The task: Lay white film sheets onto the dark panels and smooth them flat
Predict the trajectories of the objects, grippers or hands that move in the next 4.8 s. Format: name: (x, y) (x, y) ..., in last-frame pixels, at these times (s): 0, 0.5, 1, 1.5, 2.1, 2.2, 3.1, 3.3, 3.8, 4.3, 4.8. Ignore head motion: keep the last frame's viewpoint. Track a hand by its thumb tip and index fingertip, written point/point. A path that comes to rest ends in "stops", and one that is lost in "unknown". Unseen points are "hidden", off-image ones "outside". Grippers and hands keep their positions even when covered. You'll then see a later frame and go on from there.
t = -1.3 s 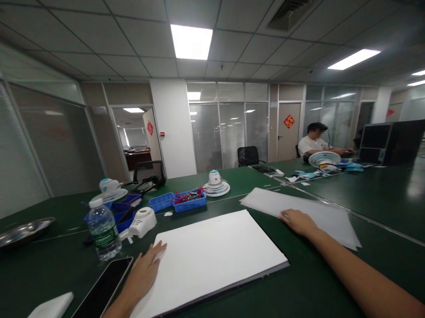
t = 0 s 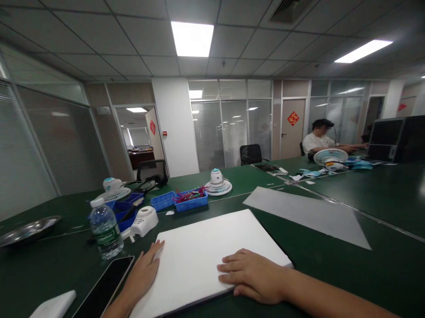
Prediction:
dark glossy panel: hidden hidden hidden hidden hidden hidden (218, 247) (217, 244) (228, 232) (309, 211) (309, 205)
opaque white sheet: (214, 256) (214, 256) (214, 256) (214, 256) (214, 256) (214, 256) (217, 236) (217, 238) (229, 224) (316, 201) (310, 204)
translucent film sheet: (305, 213) (305, 213) (301, 216) (259, 235) (210, 257) (209, 256) (214, 237) (214, 239) (225, 226) (250, 219) (277, 211)
left hand: (158, 259)/(163, 242) (163, 260)/(167, 244) (164, 256)/(168, 249) (165, 259)/(165, 247) (160, 258)/(166, 246) (161, 257)/(167, 247) (168, 265)/(170, 244) (165, 264)/(171, 245) (162, 259)/(164, 240) stops
right hand: (236, 297)/(217, 282) (265, 223)/(261, 212) (274, 213)/(276, 219) unknown

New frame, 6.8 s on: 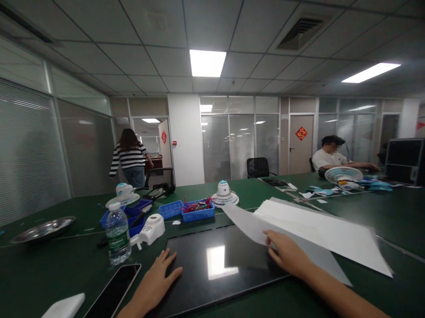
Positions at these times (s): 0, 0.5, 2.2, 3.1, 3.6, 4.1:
opaque white sheet: (315, 230) (315, 230) (315, 230) (315, 230) (307, 226) (229, 260)
translucent film sheet: (315, 225) (315, 225) (235, 260) (224, 264) (224, 264) hidden
translucent film sheet: (282, 240) (225, 261) (218, 266) hidden hidden hidden
right hand: (272, 248)/(267, 244) (252, 287)/(238, 269) (249, 298)/(239, 288) (295, 234)/(296, 222) (287, 228)/(287, 232) (249, 297)/(240, 287)

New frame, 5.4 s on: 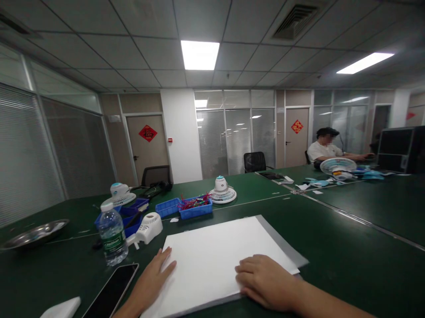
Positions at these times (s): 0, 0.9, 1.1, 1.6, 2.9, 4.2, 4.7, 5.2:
dark glossy panel: hidden hidden hidden hidden hidden (324, 219) (316, 216) (281, 254)
opaque white sheet: (220, 261) (220, 261) (220, 261) (220, 261) (220, 244) hidden (285, 199) (309, 213)
translucent film sheet: (229, 259) (218, 261) (218, 261) (218, 261) (222, 243) hidden hidden hidden
left hand: (172, 263)/(171, 250) (165, 270)/(173, 252) (171, 266)/(174, 251) (174, 264)/(174, 250) (172, 263)/(177, 253) (165, 259)/(170, 250) (164, 260)/(170, 251) (163, 252)/(168, 249)
right hand: (244, 293)/(240, 288) (257, 304)/(236, 271) (253, 311)/(232, 269) (246, 296)/(235, 280) (261, 256)/(250, 250) (319, 212)/(316, 212) (321, 212)/(301, 202) (301, 265)/(272, 250)

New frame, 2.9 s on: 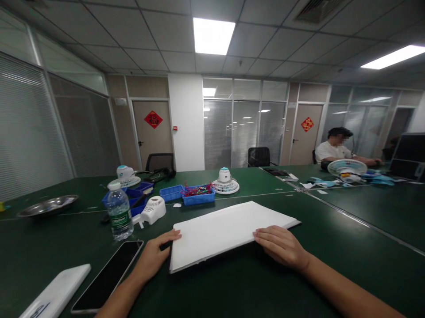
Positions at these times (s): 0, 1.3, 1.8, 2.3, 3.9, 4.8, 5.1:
dark glossy panel: hidden (336, 217) (326, 213) (290, 245) (231, 249) stops
opaque white sheet: (227, 230) hidden (296, 193) (344, 205) stops
translucent film sheet: (227, 230) hidden hidden hidden hidden (271, 228) (229, 246)
left hand: (177, 244)/(182, 235) (170, 239)/(175, 231) (170, 240)/(174, 232) (169, 232)/(173, 230) (183, 241)/(182, 236) (184, 241)/(182, 236) (178, 234)/(180, 239)
right hand: (266, 246)/(256, 239) (331, 210)/(327, 209) (332, 210)/(310, 198) (310, 258)/(281, 241) unknown

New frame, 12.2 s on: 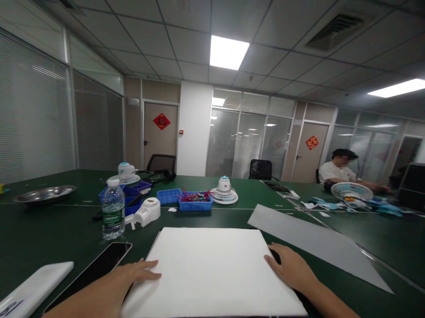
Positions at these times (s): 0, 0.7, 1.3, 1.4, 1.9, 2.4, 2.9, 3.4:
translucent film sheet: (315, 239) (315, 239) (321, 245) (324, 246) (253, 260) (226, 262) (212, 267) (214, 267)
left hand: outside/(155, 273) outside/(153, 273) (151, 304)/(164, 263) (151, 303)/(164, 262) (151, 282)/(161, 251) (154, 288)/(164, 254) (149, 299)/(163, 258) (154, 282)/(162, 253)
right hand: (267, 255)/(269, 246) (266, 255)/(264, 244) (292, 244)/(295, 244) (293, 240)/(296, 248) (248, 280)/(254, 287) (276, 249)/(282, 253) (262, 258)/(262, 246) (267, 251)/(267, 240)

